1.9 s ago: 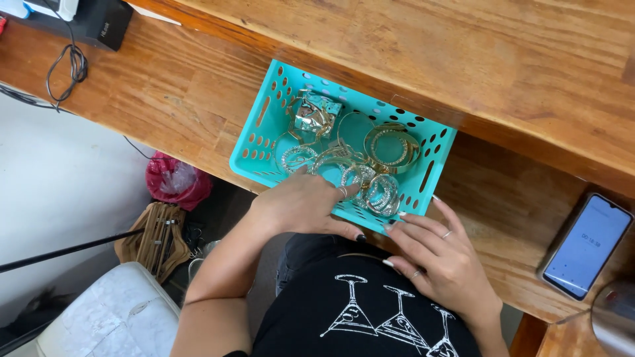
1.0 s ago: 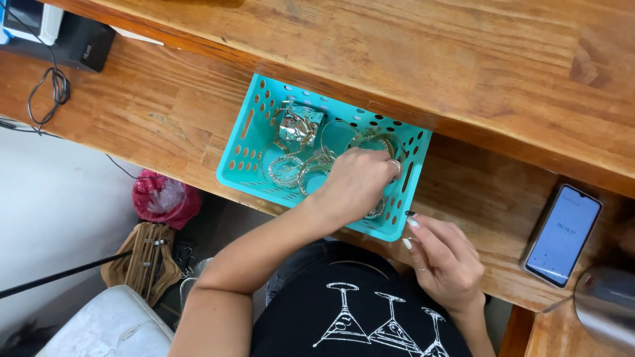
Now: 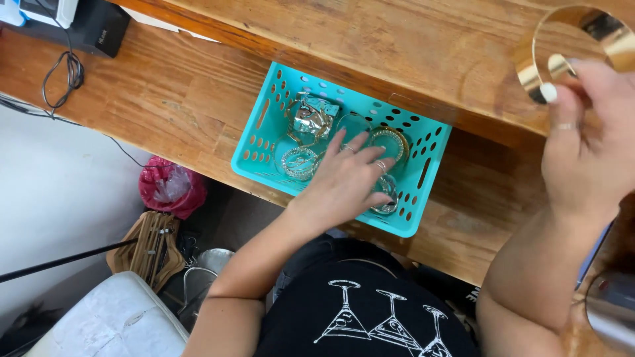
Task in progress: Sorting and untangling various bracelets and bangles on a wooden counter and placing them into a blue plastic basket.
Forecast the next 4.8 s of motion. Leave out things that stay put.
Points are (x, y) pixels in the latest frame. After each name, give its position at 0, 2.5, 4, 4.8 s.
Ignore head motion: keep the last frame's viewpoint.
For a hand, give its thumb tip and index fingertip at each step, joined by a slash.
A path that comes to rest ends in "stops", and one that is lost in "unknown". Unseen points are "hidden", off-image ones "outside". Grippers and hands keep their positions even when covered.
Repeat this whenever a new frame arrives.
wide smooth gold cuff: (575, 54) (544, 48) stops
gold zigzag wire bangle: (306, 119) (291, 103) hidden (425, 24)
gold leaf cuff: (342, 167) (342, 167) (342, 167) (412, 185)
left hand: (391, 204)/(393, 161) (312, 121)/(294, 118) (434, 42)/(474, 50) (365, 212)/(362, 202)
right hand: (562, 83)/(559, 70) (508, 250)/(541, 232) (423, 228)/(424, 216) (470, 235)/(481, 167)

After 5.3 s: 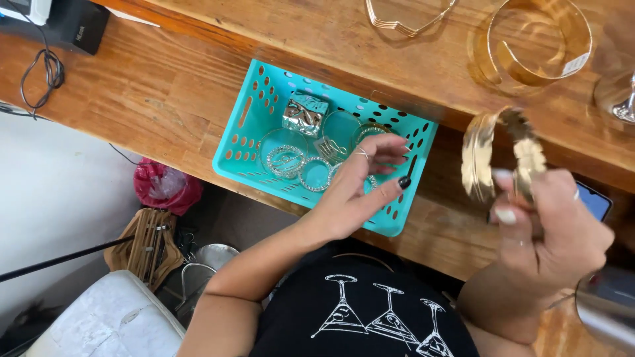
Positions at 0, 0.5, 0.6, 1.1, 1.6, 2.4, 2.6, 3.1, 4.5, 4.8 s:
gold leaf cuff: (503, 159) (519, 44) (519, 53) (526, 54) stops
thin gold swirl armlet: (339, 135) (339, 135) (339, 135) (343, 127) (392, 177) (457, 152) stops
rhinestone bracelet: (348, 181) (348, 181) (348, 181) (348, 181) (349, 179) (351, 175) (351, 177) (447, 243) (504, 179) (504, 179)
plain gold bangle: (373, 140) (373, 140) (373, 140) (373, 140) (373, 140) (373, 140) (373, 140) (373, 140) (494, 228) (439, 199)
left hand: (402, 183)/(403, 143) (360, 187)/(355, 143) (343, 174)/(342, 138) (327, 144)/(334, 161) (405, 217)/(400, 211) (346, 191)/(346, 199) (340, 183)/(343, 188) (429, 242)/(428, 242) (350, 188)/(364, 182) (352, 174)/(348, 182)
right hand: (506, 205)/(508, 179) (494, 66)/(501, 68) (496, 83)/(502, 74) (455, 217)/(465, 198) (414, 223)/(429, 185) (453, 165)/(461, 156) (470, 171)/(490, 150) (455, 270)/(444, 255) (467, 252)/(474, 251) (417, 218)/(424, 212)

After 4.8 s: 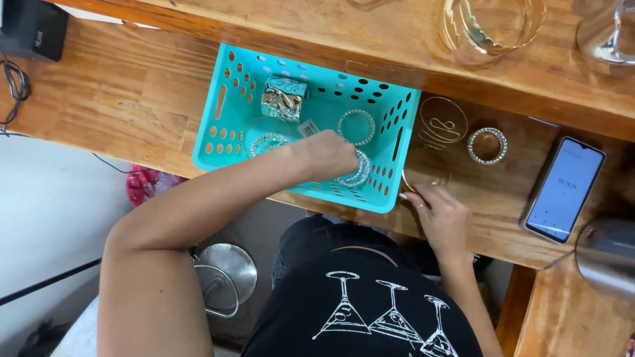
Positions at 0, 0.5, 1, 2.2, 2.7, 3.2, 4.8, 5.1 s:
rhinestone bracelet: (351, 166) (441, 230) (473, 185) (463, 182) stops
rhinestone bracelet: (356, 128) (356, 128) (356, 128) (356, 128) (356, 128) (351, 126) (505, 164) (505, 164)
rhinestone bracelet: hidden (344, 163) (344, 163) (344, 163) (344, 163) (344, 163) (338, 166) (377, 173)
wide hammered silver cuff: (284, 99) (284, 99) (285, 96) (588, 168) hidden hidden hidden hidden
left hand: (336, 158)/(333, 167) (415, 239)/(423, 236) (300, 122)/(302, 94) (457, 249)/(506, 122) (306, 160)/(309, 117) (338, 134)/(341, 129) (320, 163)/(326, 166) (368, 191)/(365, 178)
right hand: (406, 195)/(412, 189) (467, 268)/(446, 233) (472, 197)/(472, 197) (535, 242)/(579, 170) unknown

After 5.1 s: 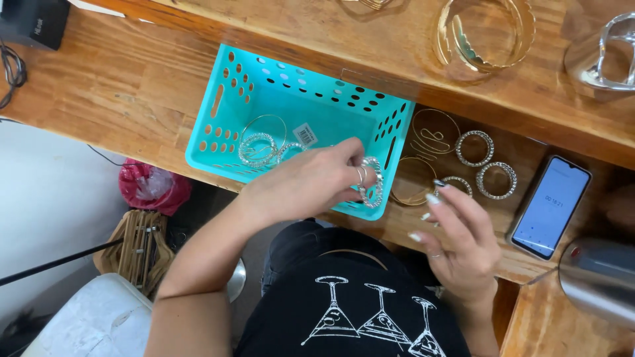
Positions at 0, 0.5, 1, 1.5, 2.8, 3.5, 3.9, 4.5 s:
rhinestone bracelet: (369, 182) (553, 116) (544, 75) stops
rhinestone bracelet: (258, 150) (258, 150) (279, 128) (301, 106) (349, 169) (337, 189) (365, 186) (342, 175)
thin gold swirl armlet: (262, 138) (262, 138) (273, 117) (286, 93) (393, 157) (417, 184) (401, 153) (392, 159)
left hand: (359, 199)/(358, 187) (338, 187)/(364, 139) (279, 151)/(294, 137) (274, 126)/(293, 128) (335, 157)/(343, 142) (331, 169)/(343, 168) (349, 174)/(359, 173) (343, 159)/(328, 143)
right hand: (421, 231)/(432, 205) (541, 155)/(539, 137) (531, 171)/(553, 159) (431, 187)/(435, 174) (434, 157)/(430, 151) (467, 163)/(453, 166) (435, 183)/(430, 175) (372, 185)/(376, 185)

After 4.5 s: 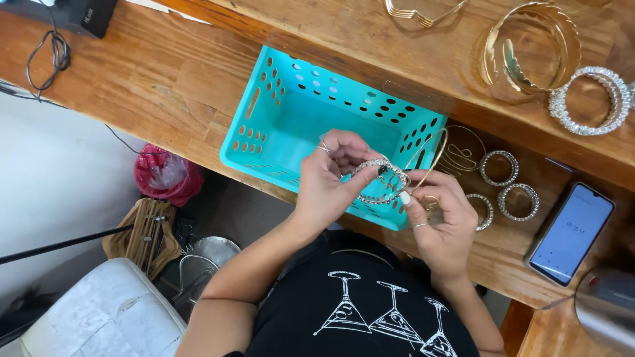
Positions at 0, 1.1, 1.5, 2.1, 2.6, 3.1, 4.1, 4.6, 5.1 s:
rhinestone bracelet: (378, 181) (407, 210) (404, 195) (396, 182) (427, 202) (521, 223) (509, 238) stops
thin gold swirl armlet: (427, 171) (440, 198) (603, 275) (477, 205) (479, 199) stops
rhinestone bracelet: (334, 163) (334, 163) (334, 163) (334, 163) (334, 163) (333, 163) (443, 223) (460, 255) (447, 224)
left hand: (378, 166)/(366, 150) (404, 200)/(404, 202) (373, 212)/(389, 199) (396, 172)/(399, 157) (417, 189)/(421, 175) (338, 159)/(347, 138) (415, 205)/(414, 203) (458, 230)/(462, 197) (445, 237)/(439, 200)
right hand: (405, 194)/(408, 195) (463, 197)/(462, 162) (608, 327)/outside (475, 202)/(470, 180) (478, 232)/(495, 183) (495, 239)/(513, 236) (436, 275)/(454, 266) (451, 276)/(453, 269) (469, 242)/(471, 239)

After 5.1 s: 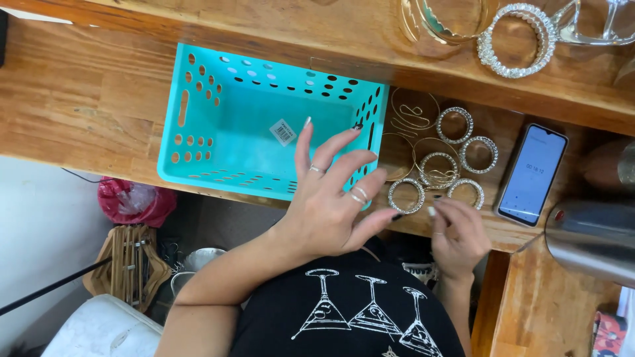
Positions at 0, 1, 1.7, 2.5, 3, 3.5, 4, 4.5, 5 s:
gold leaf cuff: (446, 12) (446, 12) (446, 12) (446, 12) (446, 12) (446, 12) (446, 12) (446, 12) outside
rhinestone bracelet: (516, 40) (523, 37) (350, 132) (359, 111) (354, 117) stops
wide hammered silver cuff: hidden hidden hidden outside (630, 94) (605, 136) (368, 185) (314, 116) (337, 113)
left hand: (397, 214)/(384, 177) (396, 208)/(390, 192) (352, 151)/(342, 150) (364, 128)/(351, 122) (354, 200)/(361, 154) (412, 270)/(446, 189) (357, 216)/(354, 144) (293, 133)/(310, 94) (326, 140)/(330, 87)
right hand: (435, 207)/(436, 204) (487, 86)/(512, 47) (433, 164)/(440, 140) (632, 65)/(634, 73) unknown

